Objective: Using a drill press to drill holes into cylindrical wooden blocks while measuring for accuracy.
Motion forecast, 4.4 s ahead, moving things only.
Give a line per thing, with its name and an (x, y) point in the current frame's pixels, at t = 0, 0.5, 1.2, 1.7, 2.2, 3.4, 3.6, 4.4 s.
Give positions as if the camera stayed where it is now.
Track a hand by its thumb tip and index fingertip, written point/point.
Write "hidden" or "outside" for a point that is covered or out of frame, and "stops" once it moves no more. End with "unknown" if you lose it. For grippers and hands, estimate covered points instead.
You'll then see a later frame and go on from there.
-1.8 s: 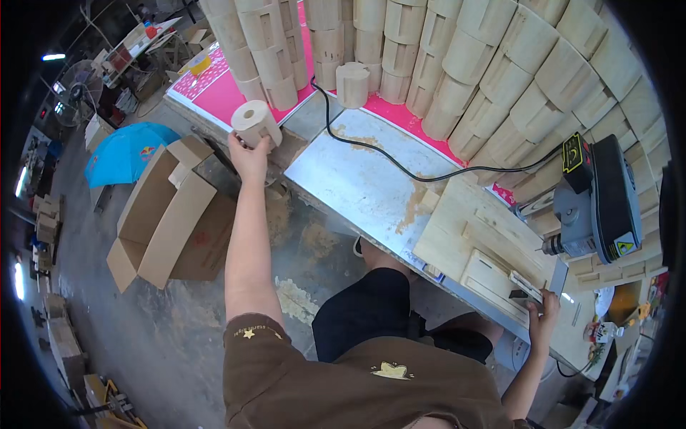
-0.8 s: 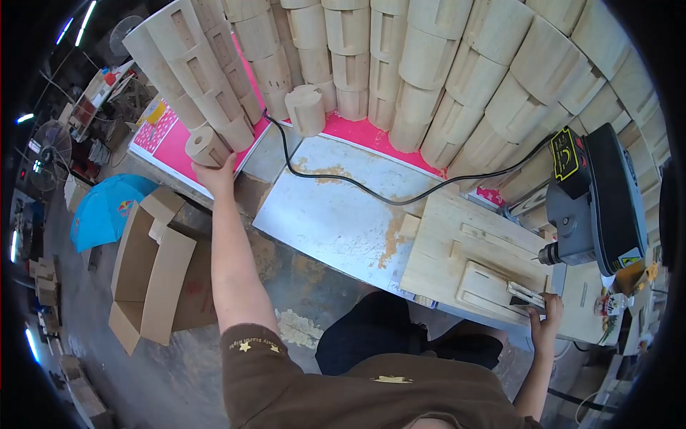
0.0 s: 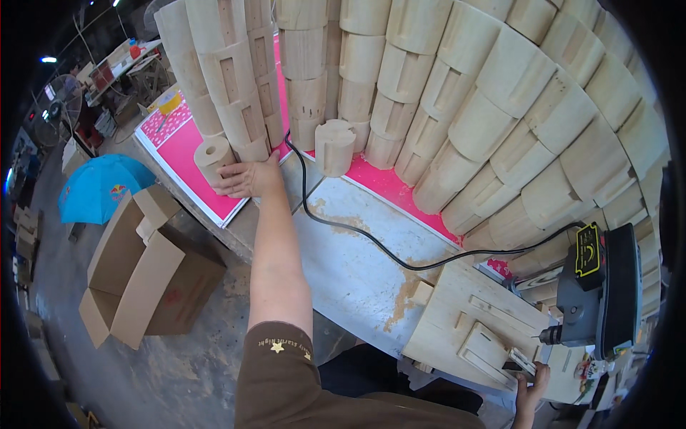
cylindrical wooden block: (334, 148) (334, 148) (342, 147) (351, 154) (450, 317) (496, 359) (506, 358) (492, 320)
wooden jig with guide arm: (496, 357) (501, 356) (495, 354) (490, 350) (488, 353) (510, 368) (513, 361) (510, 335)
left hand: (277, 151)/(216, 173) (275, 146)/(215, 169) (345, 146)/(303, 126) (355, 168)/(336, 146) (443, 306)/(439, 268) (476, 347)/(474, 330) (489, 370)/(490, 344) (464, 335)/(472, 313)
right hand: (519, 378)/(534, 366) (520, 378)/(536, 365) (517, 373)/(534, 362) (514, 373)/(530, 360) (512, 367)/(527, 355) (513, 367)/(528, 355) (516, 362)/(531, 349) (567, 327)/(578, 312)

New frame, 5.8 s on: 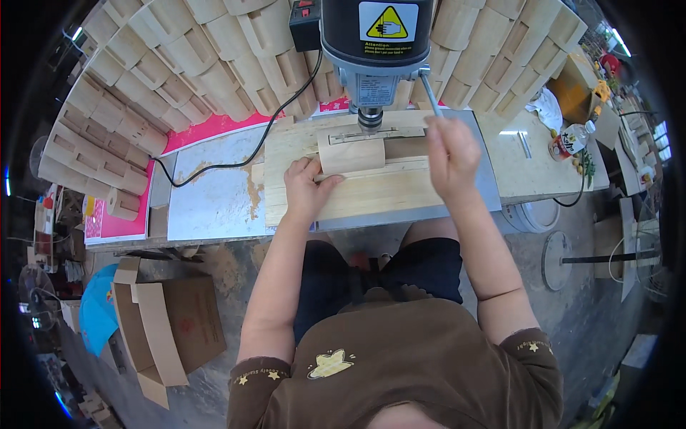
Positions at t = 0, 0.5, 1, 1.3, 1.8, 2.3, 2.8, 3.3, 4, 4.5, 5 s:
cylindrical wooden block: (352, 150) (375, 146) (377, 147) (376, 147) (376, 147) (372, 151) (263, 199) (329, 193) (380, 157) (357, 149) (356, 149)
wooden jig with guide arm: (394, 151) (414, 150) (414, 153) (412, 154) (416, 149) (409, 154) (384, 180) (389, 187) (417, 161) (394, 152) (395, 151)
drill press lever with red knob: (432, 99) (434, 34) (434, 100) (433, 100) (441, 32) (437, 26) stops
left hand: (340, 182)/(328, 160) (363, 176)/(349, 152) (363, 177)/(350, 153) (362, 174)/(351, 155) (361, 176)/(348, 156) (357, 175)/(347, 155) (247, 206)/(247, 213) (307, 179)/(307, 200) (369, 205)/(347, 167) (345, 183)/(327, 154) (342, 180)/(327, 154)
right hand: (432, 122)/(431, 121) outside/(438, 8) (429, 129)/(428, 128) (422, 132)/(422, 129) outside (416, 147)/(415, 131) (420, 167)/(419, 150) (419, 174)/(418, 157) (423, 162)/(430, 131) (407, 147)/(411, 115) outside

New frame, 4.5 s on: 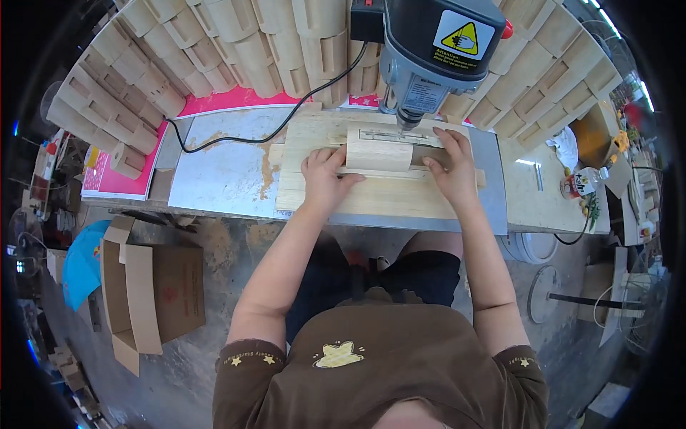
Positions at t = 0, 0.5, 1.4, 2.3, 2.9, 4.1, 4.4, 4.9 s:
cylindrical wooden block: (379, 149) (379, 148) (375, 148) (398, 151) (372, 152) (372, 157) (296, 170) (339, 173)
wooden jig with guide arm: (416, 159) (417, 158) (415, 157) (436, 160) (439, 154) (413, 163) (402, 174) (401, 181)
drill press lever with red knob: (498, 43) (498, 51) (466, 115) (496, 90) (450, 116) (490, 48) stops
left hand: (360, 180)/(348, 147) (358, 177)/(348, 148) (355, 178)/(347, 149) (378, 177)/(368, 149) (364, 179)/(356, 160) (360, 180)/(350, 158) (282, 187)/(276, 178) (319, 154)/(314, 175)
right hand: (429, 156)/(439, 126) (509, 23)/(495, 17) (451, 145)/(451, 139) (504, 68)/(504, 84) (436, 151)/(441, 144) (437, 159)/(442, 146) (441, 168)/(446, 155) (433, 172)/(438, 158)

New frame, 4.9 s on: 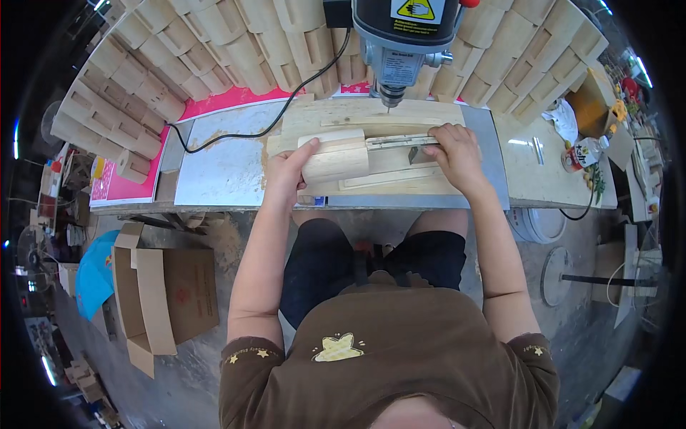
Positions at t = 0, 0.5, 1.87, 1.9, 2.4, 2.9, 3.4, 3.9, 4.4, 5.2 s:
cylindrical wooden block: (334, 157) (357, 154) (371, 132) (378, 130) (373, 131) (376, 131) (390, 132) (392, 132) stops
wooden jig with guide arm: (397, 161) (403, 164) (409, 138) (417, 138) (411, 138) (413, 138) (428, 138) stops
drill press lever with red knob: (459, 20) (459, 20) (459, 20) (474, 16) (455, 69) (451, 86) (459, 35) (456, 68) (447, 88) (467, 16)
left hand: (313, 140)/(310, 160) (341, 137)/(333, 158) (353, 161)/(344, 137) (354, 161)/(345, 137) (354, 161)/(346, 134) (354, 160)/(346, 135) (367, 158)/(360, 135) (372, 159)/(364, 133) (373, 161)/(364, 133) (383, 156)/(370, 139)
right hand: (427, 149)/(430, 135) (428, 150)/(432, 137) (483, 14)/(487, 2) (475, 1)/outside (474, 74)/(473, 76) (441, 119)/(441, 110) outside/(473, 5) (468, 73)/(477, 89) (438, 121)/(437, 113) (444, 110)/(443, 86)

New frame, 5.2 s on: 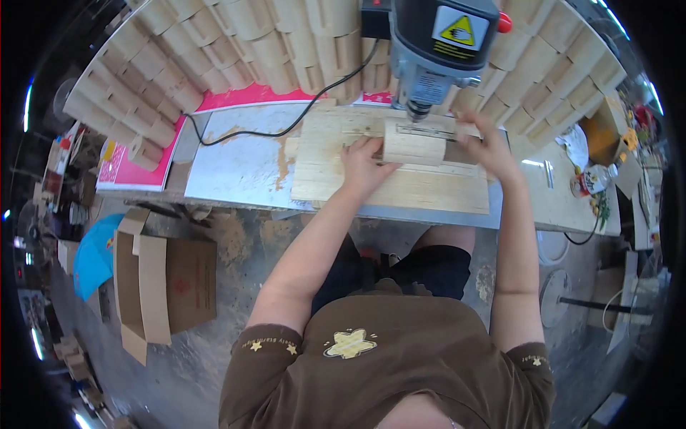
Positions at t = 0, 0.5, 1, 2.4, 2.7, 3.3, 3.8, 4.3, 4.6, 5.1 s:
cylindrical wooden block: (414, 144) (310, 150) (349, 166) (124, 141) stops
cylindrical wooden block: (134, 39) (134, 39) (134, 39) (134, 39) (134, 39) (129, 38) (186, 68) (340, 176) (351, 187) (396, 170)
wooden jig with guide arm: (449, 154) (412, 160) (412, 169) (417, 186) (415, 186) (414, 188) (406, 184) (409, 186) (412, 194) (433, 183)
left hand: (398, 166)/(386, 148) (294, 153)/(292, 158) (327, 151)/(324, 169) (129, 137)/(117, 137) (115, 118)/(97, 119) (146, 35)/(114, 55) (185, 81)/(165, 71) (336, 170)/(337, 149) (352, 178)/(355, 162) (377, 178)/(358, 151)
right hand: (463, 127)/(464, 103) (448, 156)/(450, 138) (441, 163)/(443, 145) (461, 195)/(465, 172) (460, 194)/(464, 171) (457, 201)/(463, 176) (451, 194)/(456, 170) (444, 181)/(447, 160) (442, 184)/(444, 163) (454, 186)/(462, 159)

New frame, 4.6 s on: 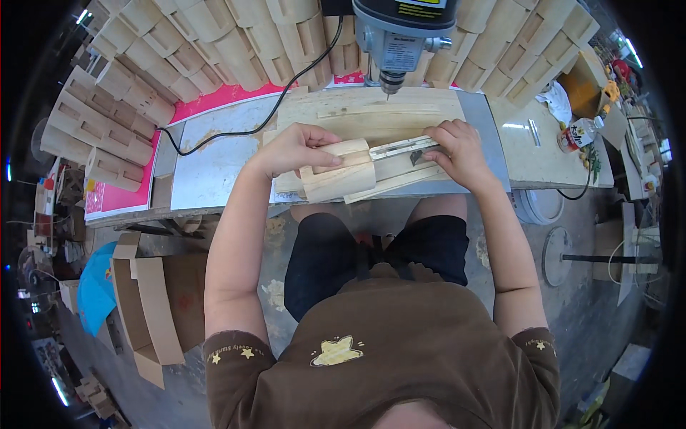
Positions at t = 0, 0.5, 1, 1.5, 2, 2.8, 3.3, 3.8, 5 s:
cylindrical wooden block: (337, 171) (380, 147) (390, 119) (369, 119) (369, 120) (364, 118) (369, 122) (393, 123) (392, 121)
wooden jig with guide arm: (400, 169) (420, 155) (427, 124) (406, 123) (409, 124) (405, 122) (408, 126) (431, 127) (429, 125)
drill press lever with red knob: (454, 16) (454, 16) (454, 16) (454, 16) (454, 16) (454, 47) (447, 73) (454, 15) (465, 22)
left hand: (337, 161)/(338, 145) (362, 157)/(339, 133) (380, 157)/(355, 122) (349, 151)/(336, 125) (351, 152)/(341, 126) (347, 151)/(339, 128) (351, 152)/(343, 132) (371, 150)/(362, 127) (373, 150)/(362, 129)
right hand: (429, 155)/(429, 133) (442, 155)/(447, 127) (431, 126)/(439, 99) (417, 125)/(421, 95) (417, 120)/(427, 87) (466, 66)/(469, 76) (440, 108)/(438, 98) outside outside

